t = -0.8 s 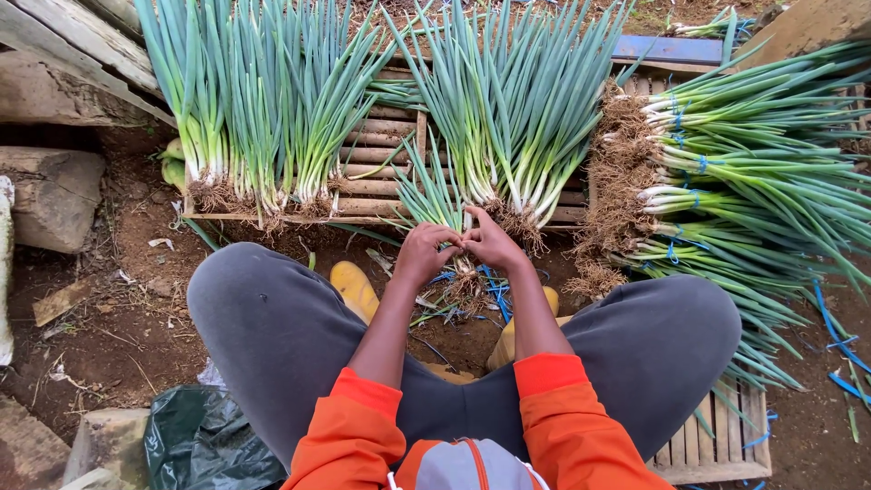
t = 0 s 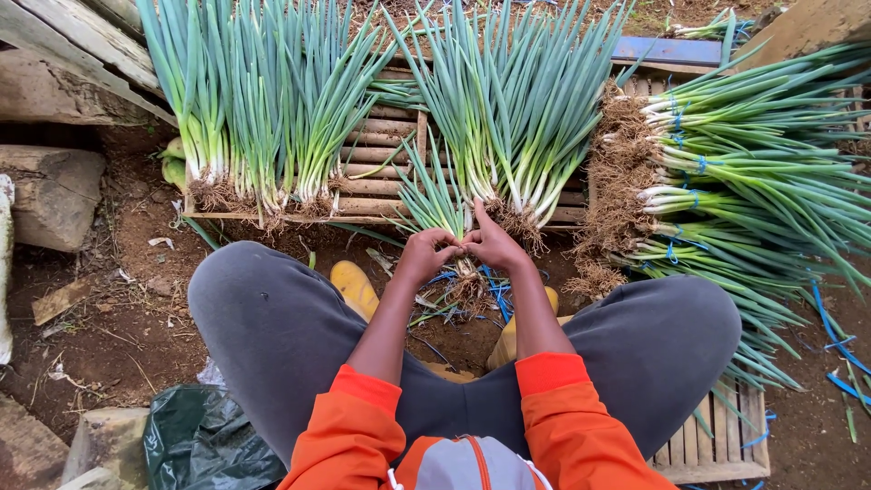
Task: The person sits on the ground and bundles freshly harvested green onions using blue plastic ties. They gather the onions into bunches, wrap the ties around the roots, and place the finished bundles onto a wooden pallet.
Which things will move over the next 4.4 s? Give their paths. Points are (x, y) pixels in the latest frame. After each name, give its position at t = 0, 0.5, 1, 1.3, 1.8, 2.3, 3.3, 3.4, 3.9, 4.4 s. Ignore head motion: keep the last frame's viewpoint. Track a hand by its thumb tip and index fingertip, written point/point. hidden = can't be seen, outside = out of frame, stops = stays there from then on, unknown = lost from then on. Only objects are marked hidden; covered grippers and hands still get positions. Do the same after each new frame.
green onion bundle with blue tie: (441, 215) (439, 215) (440, 216) (441, 217) (440, 217) (439, 215) (437, 214) (435, 213) (526, 184) (654, 197)
left hand: (459, 251)/(459, 249) (459, 246)/(459, 239) (459, 241)/(458, 238) (458, 240)/(456, 240) (450, 242)/(450, 245) (452, 233)/(450, 234) (446, 229)/(432, 246) (448, 237)/(427, 246) (477, 289)/(463, 267) (519, 284)/(501, 259)
right hand: (466, 249)/(478, 197) (460, 250)/(471, 201) (463, 245)/(469, 227) (463, 243)/(470, 229) (462, 249)/(460, 244) (461, 244)/(458, 243) (456, 250)/(453, 246) (457, 254)/(452, 249) (482, 222)/(476, 203) (611, 187)/(602, 205)

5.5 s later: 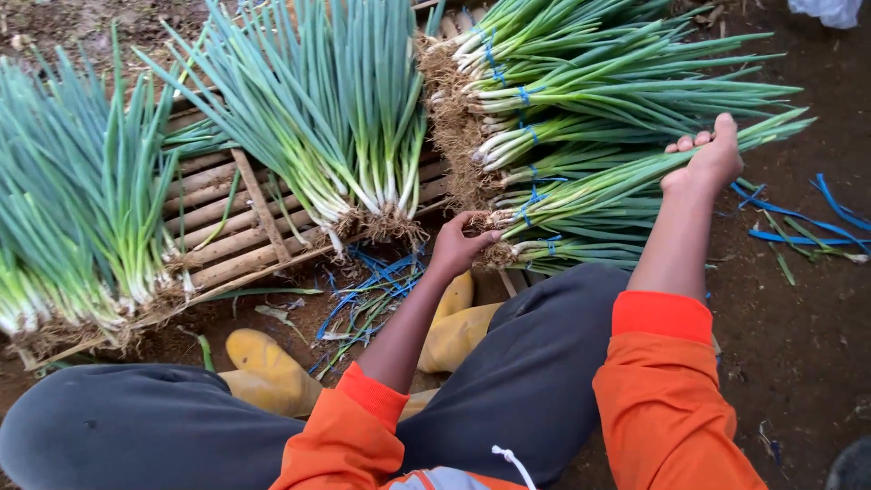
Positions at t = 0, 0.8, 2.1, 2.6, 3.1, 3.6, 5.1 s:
green onion bundle with blue tie: (619, 181) (600, 218) (525, 199) stops
loose bunch of green onions: (136, 211) (136, 211) (132, 208) (169, 192) (163, 190) (179, 214) (350, 103)
left hand: (499, 233)/(486, 216) (496, 256)/(472, 230) (148, 293)/(100, 292) (176, 264)/(154, 268) (167, 263)/(157, 271) (194, 299)/(178, 301) (176, 275)/(166, 270)
right hand: (723, 117)/(713, 134) (705, 135)/(717, 146) (534, 35)/(519, 23) (480, 39)/(476, 38) (377, 51)/(371, 50) (361, 87)/(356, 82) (326, 224)/(325, 220)

